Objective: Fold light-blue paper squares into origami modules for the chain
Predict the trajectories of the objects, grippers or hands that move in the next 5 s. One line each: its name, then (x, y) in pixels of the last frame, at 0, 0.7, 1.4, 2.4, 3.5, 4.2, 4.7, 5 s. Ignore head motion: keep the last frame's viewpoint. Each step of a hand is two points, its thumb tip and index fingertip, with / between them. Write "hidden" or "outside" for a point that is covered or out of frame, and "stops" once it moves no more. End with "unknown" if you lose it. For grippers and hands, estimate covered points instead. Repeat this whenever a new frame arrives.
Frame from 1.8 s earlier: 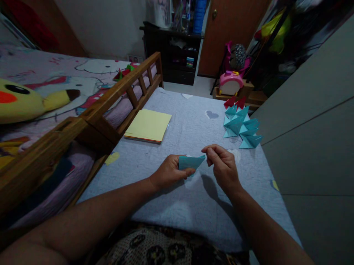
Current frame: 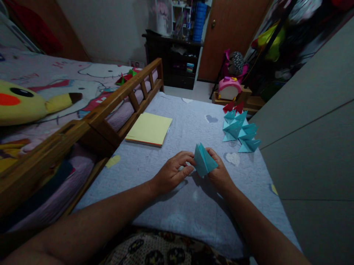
folded light-blue origami paper: (204, 160) (192, 155) (189, 152) (190, 153) (189, 151) (188, 153) (187, 157) (186, 160)
left hand: (193, 169)/(197, 169) (190, 161)/(191, 162) (190, 160)/(191, 157) (187, 160)/(188, 159) (186, 160)/(189, 162) (186, 161)/(190, 158) (186, 162)/(189, 163) (187, 164)/(188, 157)
right hand: (197, 164)/(199, 157) (197, 160)/(199, 158) (200, 160)/(201, 153) (199, 161)/(199, 157) (199, 160)/(199, 160) (198, 164)/(195, 160) (199, 164)/(190, 156) (197, 166)/(188, 156)

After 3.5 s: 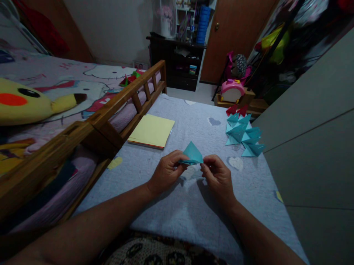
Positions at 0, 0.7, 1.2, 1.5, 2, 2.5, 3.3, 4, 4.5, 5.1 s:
folded light-blue origami paper: (192, 155) (191, 157) (189, 161) (189, 164) (191, 165) (197, 171) (197, 176) (197, 178) (196, 179) (198, 182)
left hand: (188, 165)/(191, 166) (188, 165)/(193, 162) (189, 167)/(192, 167) (190, 168)/(190, 161) (191, 170)/(195, 167) (193, 178)/(200, 177) (195, 185)/(199, 184) (197, 188)/(199, 186) (196, 189)/(199, 188) (195, 189)/(199, 191)
right hand: (202, 164)/(202, 165) (201, 168)/(198, 164) (202, 169)/(193, 160) (199, 171)/(191, 160) (204, 164)/(200, 159) (199, 164)/(200, 168) (203, 161)/(197, 167) (205, 160)/(196, 165) (204, 161)/(196, 167) (205, 161)/(207, 176)

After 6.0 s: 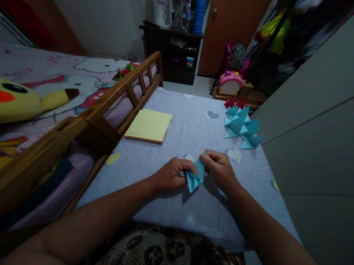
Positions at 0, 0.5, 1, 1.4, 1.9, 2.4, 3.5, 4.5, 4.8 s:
folded light-blue origami paper: (196, 174) (190, 162) (189, 156) (189, 155) (189, 156) (190, 157) (192, 159) (189, 154) (189, 155)
left hand: (194, 181)/(197, 183) (190, 167)/(193, 168) (193, 165)/(193, 161) (193, 164)/(193, 162) (192, 166)/(192, 165) (193, 166)/(193, 167) (191, 165)/(194, 168) (191, 163)/(190, 163) (192, 164)/(191, 159)
right hand: (200, 156)/(206, 169) (204, 164)/(206, 157) (199, 165)/(192, 158) (199, 165)/(193, 161) (199, 166)/(192, 162) (198, 167)/(194, 165) (207, 171)/(206, 165) (195, 164)/(197, 159) (193, 163)/(195, 165)

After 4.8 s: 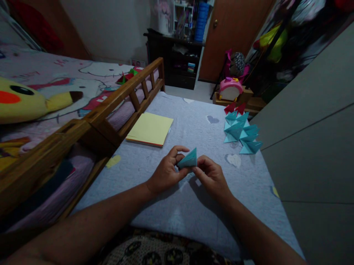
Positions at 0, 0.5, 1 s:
folded light-blue origami paper: (189, 159) (194, 163) (196, 168)
left hand: (192, 168)/(190, 163) (195, 173)/(191, 178) (195, 175)/(191, 179)
right hand: (192, 168)/(194, 170) (194, 166)/(195, 170) (212, 153)/(212, 158)

